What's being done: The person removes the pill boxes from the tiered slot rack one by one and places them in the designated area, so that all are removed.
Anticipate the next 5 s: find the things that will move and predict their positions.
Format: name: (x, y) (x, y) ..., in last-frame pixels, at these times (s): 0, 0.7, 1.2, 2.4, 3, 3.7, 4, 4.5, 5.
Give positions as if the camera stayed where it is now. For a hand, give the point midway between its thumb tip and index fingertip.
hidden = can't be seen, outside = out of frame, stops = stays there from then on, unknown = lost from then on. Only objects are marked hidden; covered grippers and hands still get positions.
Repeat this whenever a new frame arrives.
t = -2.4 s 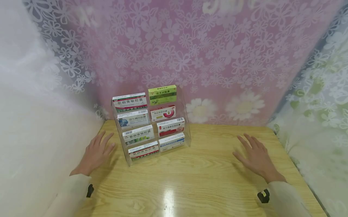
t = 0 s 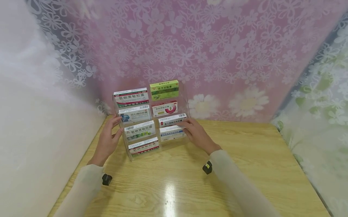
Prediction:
white pill box with blue and yellow stripes: (173, 132) (203, 119) (210, 127) (210, 131) stops
white pill box with red and green bands: (144, 146) (144, 146) (144, 146) (144, 146) (144, 146) (144, 146) (144, 147) (152, 136) (179, 126)
right hand: (184, 127) (215, 114) (221, 121) (207, 114) (172, 129) (157, 142) (158, 142) (166, 130) (195, 122)

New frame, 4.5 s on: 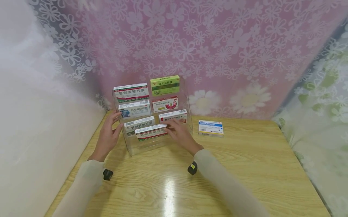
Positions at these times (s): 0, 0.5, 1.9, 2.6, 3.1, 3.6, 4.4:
white pill box with red and green bands: (152, 133) (180, 123) (239, 127) (238, 131) stops
right hand: (166, 127) (195, 119) (255, 122) (252, 125) (250, 124) (232, 112) (186, 112)

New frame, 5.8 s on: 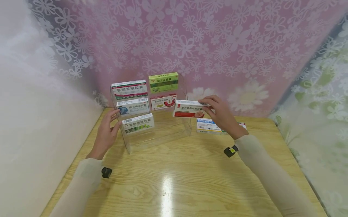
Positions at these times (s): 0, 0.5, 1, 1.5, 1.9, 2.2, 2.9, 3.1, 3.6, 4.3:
white pill box with broad red band: (189, 109) (210, 134) (209, 140) stops
white pill box with green circles: (138, 124) (138, 124) (138, 124) (138, 124) (138, 124) (138, 124) (138, 124) (138, 124) (138, 125) (143, 118)
right hand: (204, 106) (222, 129) (221, 134) (218, 144) (219, 143) (218, 139) (177, 115) (165, 115) (152, 116) (159, 112)

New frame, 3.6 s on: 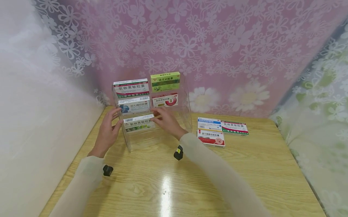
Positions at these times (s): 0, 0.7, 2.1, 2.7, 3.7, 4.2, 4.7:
white pill box with green circles: (139, 124) (145, 117) (239, 132) (240, 141) stops
right hand: (153, 115) (160, 111) (252, 125) (254, 134) (210, 103) (182, 95) (174, 96)

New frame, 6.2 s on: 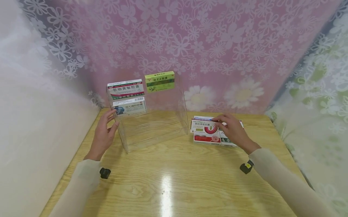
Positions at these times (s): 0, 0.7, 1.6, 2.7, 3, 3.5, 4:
white pill box with red swirl: (205, 127) (208, 151) (203, 151) stops
white pill box with blue head picture: (129, 107) (129, 107) (129, 107) (129, 107) (129, 107) (130, 106) (139, 100)
right hand: (216, 123) (219, 145) (209, 123) (149, 97) (144, 98) (144, 99) (154, 93)

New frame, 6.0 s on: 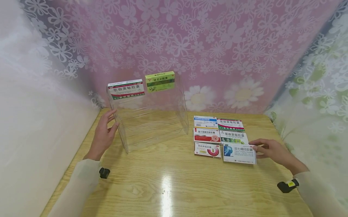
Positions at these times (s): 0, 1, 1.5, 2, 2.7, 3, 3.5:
white pill box with blue head picture: (239, 154) (229, 152) stops
lime green pill box: (160, 81) (160, 81) (160, 81) (160, 81) (158, 82) (161, 71) (182, 83)
right hand: (253, 145) (243, 122) (212, 89) (183, 75) (169, 74) (172, 66) (195, 78)

